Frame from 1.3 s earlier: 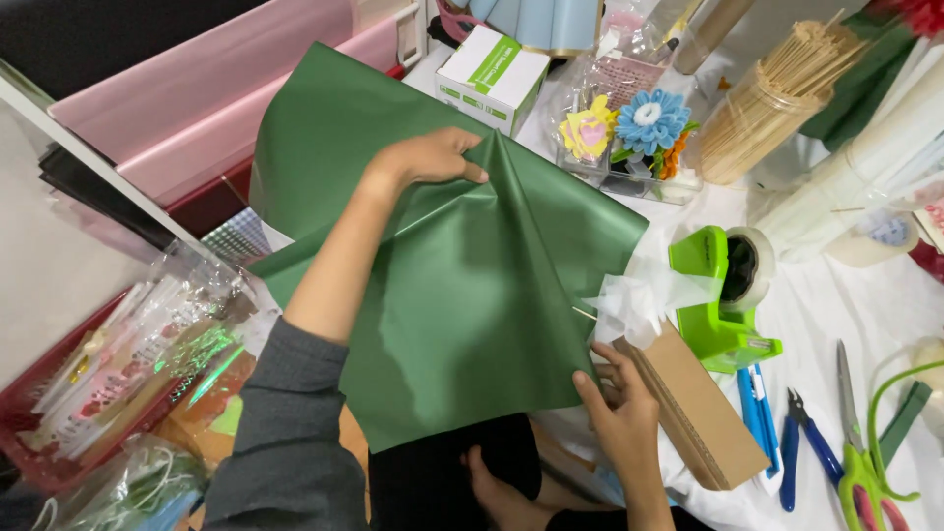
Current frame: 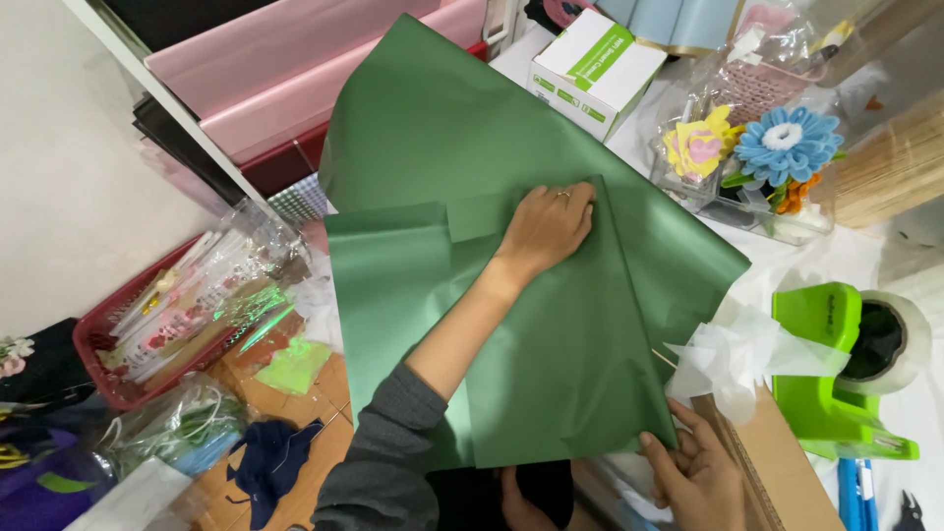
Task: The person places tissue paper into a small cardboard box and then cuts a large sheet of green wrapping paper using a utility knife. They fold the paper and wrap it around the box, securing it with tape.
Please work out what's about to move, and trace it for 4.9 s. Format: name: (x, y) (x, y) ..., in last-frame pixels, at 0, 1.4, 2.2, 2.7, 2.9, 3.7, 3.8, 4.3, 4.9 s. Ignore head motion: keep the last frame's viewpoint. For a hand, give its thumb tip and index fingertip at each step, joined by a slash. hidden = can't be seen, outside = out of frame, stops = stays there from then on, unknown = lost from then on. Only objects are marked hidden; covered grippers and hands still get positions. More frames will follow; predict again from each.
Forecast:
small cardboard box: (767, 465) outside outside stops
blue and white utility knife: (855, 494) (855, 494) (903, 519) outside outside (682, 496) (686, 495) (699, 502) (714, 499)
large green wrapping paper sheet: (494, 339) (461, 326) (461, 323) (466, 329) stops
left hand: (582, 203)/(580, 206) (624, 315)/(599, 251) stops
right hand: (646, 440)/(662, 400) outside outside/(931, 510) outside outside (661, 501)/(681, 451) (664, 501)/(682, 450) (676, 511)/(689, 455) (693, 510)/(698, 452)

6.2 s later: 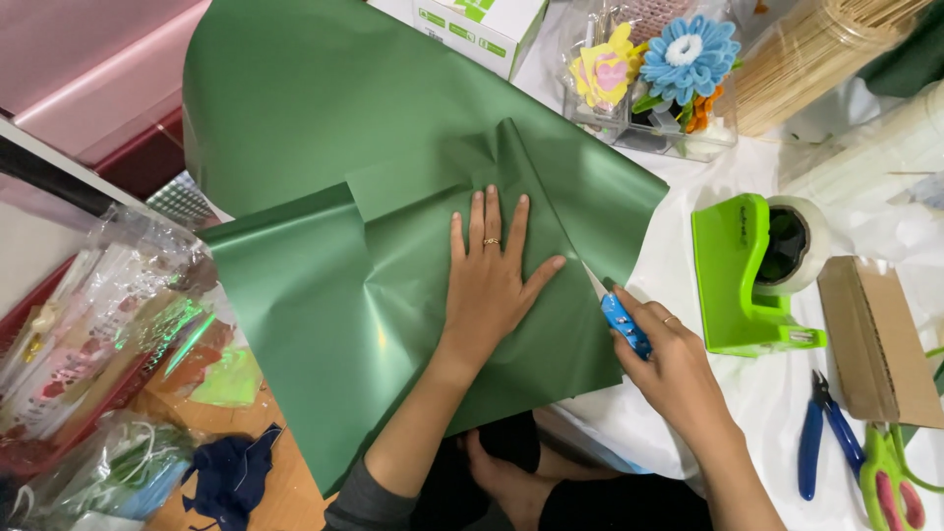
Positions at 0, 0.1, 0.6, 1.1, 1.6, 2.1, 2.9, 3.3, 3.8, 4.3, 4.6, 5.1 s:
blue and white utility knife: (625, 324) (619, 315) (592, 260) (574, 219) (568, 193) (599, 164) (685, 312) stops
large green wrapping paper sheet: (413, 317) (412, 317) (411, 317) (413, 317) (419, 320) (420, 325) (417, 328) (440, 333) (383, 236) (395, 226) stops
small green wrapping paper piece: hidden hidden hidden hidden hidden (506, 291) (506, 296) (498, 300) (518, 256) (492, 234) (506, 237) (524, 278)
left hand: (563, 261)/(524, 197) (565, 262)/(523, 197) (563, 261)/(522, 196) (563, 262)/(522, 195) (564, 263)/(521, 196) (564, 266)/(518, 199) (489, 264)/(487, 204) (259, 288)/(232, 295) (254, 113)/(218, 147) (343, 153)/(335, 139) (392, 164)/(383, 166) (427, 202)/(420, 207)
right hand: (617, 338)/(614, 291) (610, 326)/(609, 281) (586, 271)/(583, 231) (575, 233)/(572, 190) (566, 204)/(566, 164) (590, 178)/(601, 136) (554, 346)/(559, 295) (558, 344)/(565, 294) (561, 343)/(591, 288) (560, 339)/(585, 292) (561, 340)/(584, 294) (624, 307)/(615, 279)

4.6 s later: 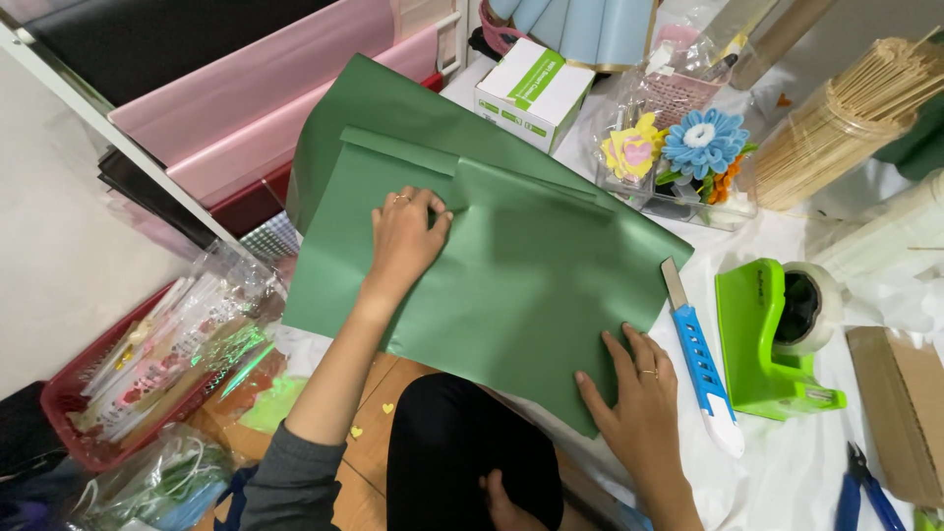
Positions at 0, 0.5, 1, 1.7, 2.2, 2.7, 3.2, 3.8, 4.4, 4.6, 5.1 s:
small green wrapping paper piece: (538, 280) (548, 310) (628, 350) (624, 373) (627, 358) (609, 380) (608, 382) (611, 383) (611, 382) (617, 376) (614, 363)
left hand: (447, 214)/(439, 215) (472, 235)/(466, 239) (500, 292)/(518, 271) (522, 345)/(507, 377) (552, 408)/(546, 382) (576, 424)/(552, 362) (576, 430)/(546, 363) (574, 426)/(551, 364) stops
right hand: (583, 377)/(608, 336) (643, 349)/(636, 324) (753, 386)/(731, 398) (748, 375)/(726, 382) (707, 406)/(700, 396) (685, 434)/(688, 418) (685, 432)/(690, 416) (711, 438)/(743, 445) (641, 400)/(644, 347) (656, 401)/(654, 362) (668, 390)/(672, 343)

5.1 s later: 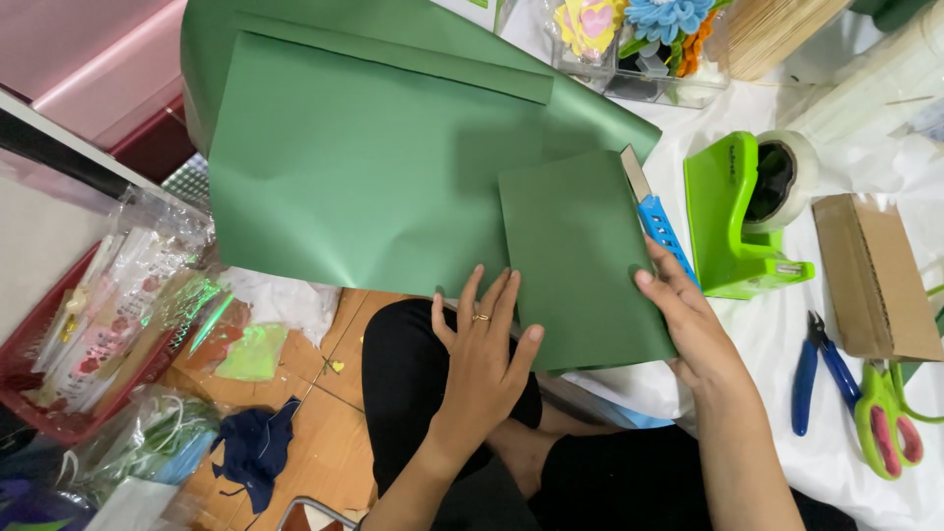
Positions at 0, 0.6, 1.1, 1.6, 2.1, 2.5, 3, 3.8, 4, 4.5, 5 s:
small green wrapping paper piece: (583, 261) (589, 255) (624, 237) (683, 226) (524, 238) (512, 254) (601, 210) (596, 262) (607, 258) (553, 269) (550, 286)
left hand: (546, 326)/(518, 274) (571, 344)/(539, 265) (586, 364)/(597, 323) (538, 338)/(569, 302) (507, 336)/(523, 304) (504, 339)/(512, 307) (493, 309)/(450, 249) (505, 281)/(466, 245) (552, 309)/(478, 249) (569, 322)/(567, 274) (541, 305)/(533, 245)
right hand: (639, 281)/(641, 234) (654, 322)/(655, 259) (723, 291)/(686, 264) (709, 314)/(678, 352) (548, 331)/(527, 278) (558, 328)/(538, 277) (661, 302)/(624, 269) (678, 311)/(694, 276) (685, 308)/(702, 272) (619, 351)/(603, 294) (627, 361)/(574, 309)

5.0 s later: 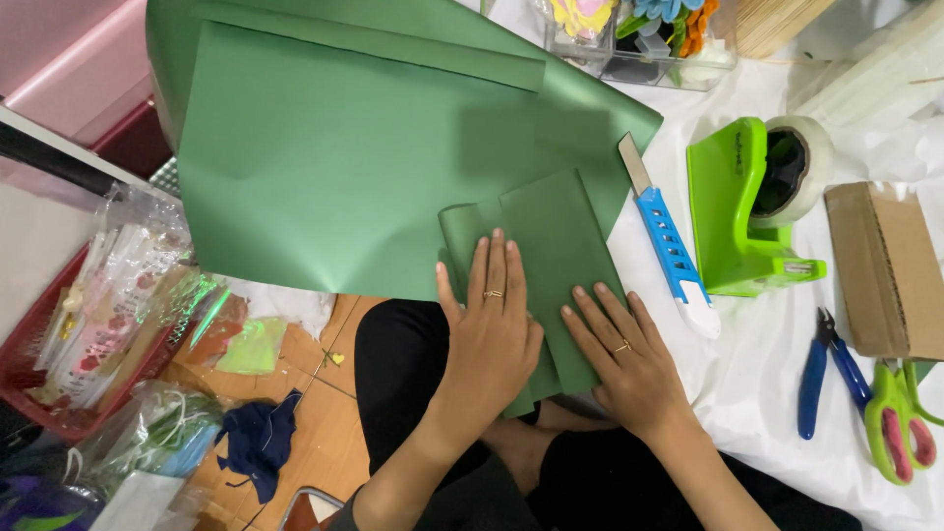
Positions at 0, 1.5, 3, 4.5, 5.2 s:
blue and white utility knife: (668, 237) (668, 237) (668, 237) (681, 418) (726, 446)
left hand: (528, 309)/(518, 246) (512, 324)/(488, 276) (554, 324)/(532, 261) (555, 332)/(555, 269) (554, 330)/(562, 270)
right hand: (620, 364)/(563, 312) (620, 372)/(562, 315) (627, 375)/(615, 325) (670, 441)/(681, 391) (723, 472)/(725, 417)

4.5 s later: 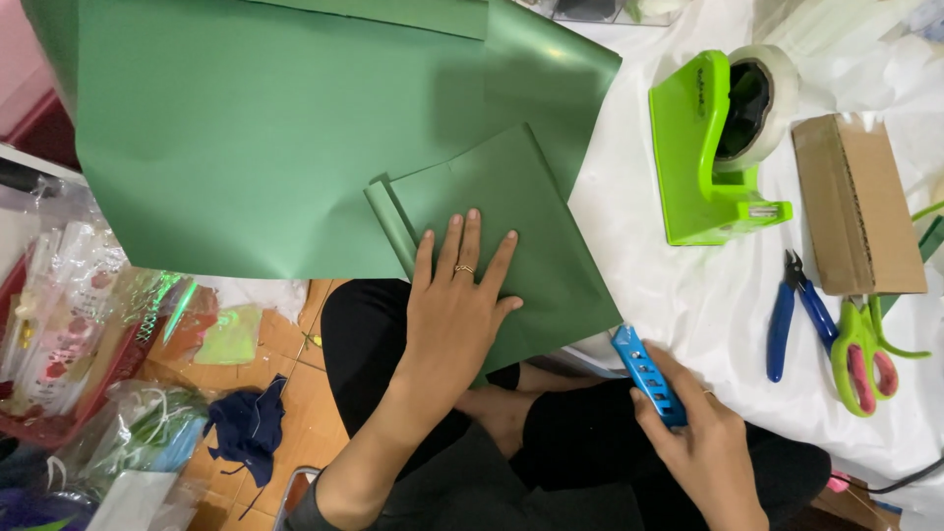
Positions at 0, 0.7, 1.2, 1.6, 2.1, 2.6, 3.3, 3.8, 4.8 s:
blue and white utility knife: (649, 376) (695, 397) (670, 343) (646, 303) (649, 231) (683, 339) (679, 338) (619, 254) (595, 213)
left hand: (519, 299)/(513, 234) (518, 298)/(519, 235) (517, 299)/(519, 236) (516, 299)/(510, 233) (517, 299)/(501, 230) (525, 354)/(505, 233) (531, 313)/(505, 233) (509, 317)/(496, 232) (511, 321)/(495, 237)
right hand: (640, 399)/(649, 349) (694, 424)/(694, 370) (661, 368)/(665, 315) (643, 332)/(646, 279) (641, 264)/(649, 217) (679, 370)/(671, 318) (676, 364)/(665, 308) (613, 278)/(615, 233) (595, 236)/(603, 192)

